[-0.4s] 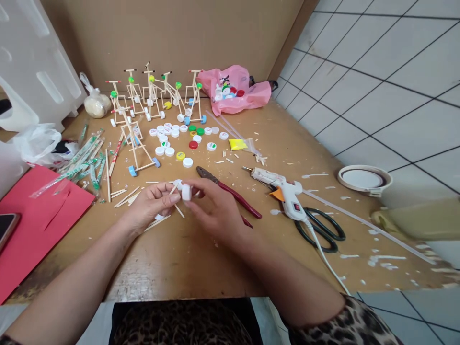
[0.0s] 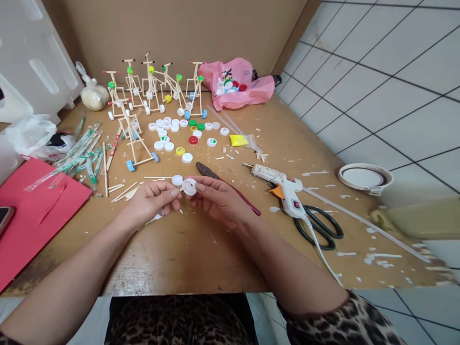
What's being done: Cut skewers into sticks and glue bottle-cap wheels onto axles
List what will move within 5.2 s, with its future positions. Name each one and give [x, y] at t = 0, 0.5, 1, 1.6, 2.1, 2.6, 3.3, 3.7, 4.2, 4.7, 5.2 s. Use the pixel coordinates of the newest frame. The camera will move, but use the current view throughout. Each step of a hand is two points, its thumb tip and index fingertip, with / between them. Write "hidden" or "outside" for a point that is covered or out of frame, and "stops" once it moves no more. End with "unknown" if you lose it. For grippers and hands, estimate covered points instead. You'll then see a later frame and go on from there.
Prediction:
wooden stick axle with white cap wheel: [164, 205] [168, 198] [172, 197] [172, 197] hidden hidden hidden hidden hidden [168, 203] [164, 200]
white bottle cap: [189, 187] [183, 192] [182, 195] [184, 197] [187, 198] [187, 198] [187, 197] [186, 195] [187, 195] [178, 189] [172, 182]
left hand: [187, 190]/[179, 198] [180, 192]/[178, 198] [179, 195]/[178, 201] [190, 199]/[188, 200] [190, 201]/[191, 201] [190, 202]/[192, 203] [191, 202]/[191, 199] [191, 198]/[189, 200] [190, 199]/[190, 198] [181, 190]/[179, 193] [175, 186]/[174, 186]
right hand: [194, 184]/[187, 179] [185, 191]/[180, 185] [182, 194]/[177, 187] [182, 203]/[178, 191] [185, 203]/[179, 192] [187, 203]/[180, 193] [185, 202]/[174, 190] [185, 200]/[175, 188] [185, 199]/[174, 190] [197, 185]/[191, 172] [300, 202]/[293, 202]

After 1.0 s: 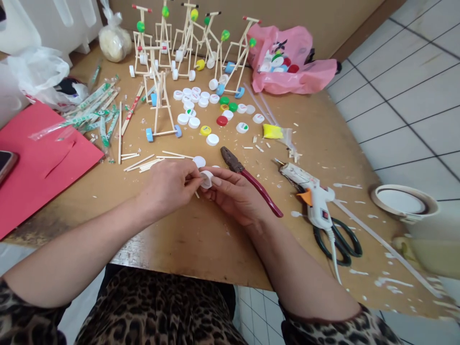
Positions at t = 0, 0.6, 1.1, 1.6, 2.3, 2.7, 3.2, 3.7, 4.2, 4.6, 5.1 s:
white bottle cap: [206, 179] [214, 183] [217, 185] [217, 185] [217, 183] [216, 181] [216, 181] [206, 172] [202, 163] [205, 162] [203, 158]
white hot glue gun: [311, 191] [311, 191] [311, 191] [311, 191] [311, 191] [311, 191] [311, 191] [311, 191] [318, 189] [313, 189] [323, 191]
left hand: [201, 178]/[199, 185] [220, 186]/[217, 186] [221, 189]/[219, 189] [221, 190]/[219, 190] [221, 189]/[219, 186] [223, 186]/[216, 186] [219, 186]/[217, 185] [212, 174]/[203, 176] [208, 168]/[201, 168] [211, 170]/[201, 167] [206, 163]/[199, 165]
right hand: [211, 178]/[202, 169] [211, 190]/[209, 174] [215, 190]/[211, 176] [217, 191]/[211, 177] [215, 189]/[205, 173] [214, 187]/[205, 171] [215, 185]/[203, 172] [233, 172]/[227, 156] [338, 214]/[326, 211] [321, 204]/[318, 208] [334, 204]/[344, 195]

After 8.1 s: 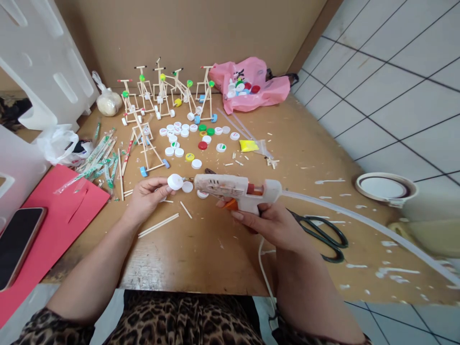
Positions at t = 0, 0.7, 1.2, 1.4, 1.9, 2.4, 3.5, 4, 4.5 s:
white hot glue gun: [244, 187] [237, 191] [237, 191] [237, 191] [237, 191] [237, 192] hidden [309, 175] [282, 179]

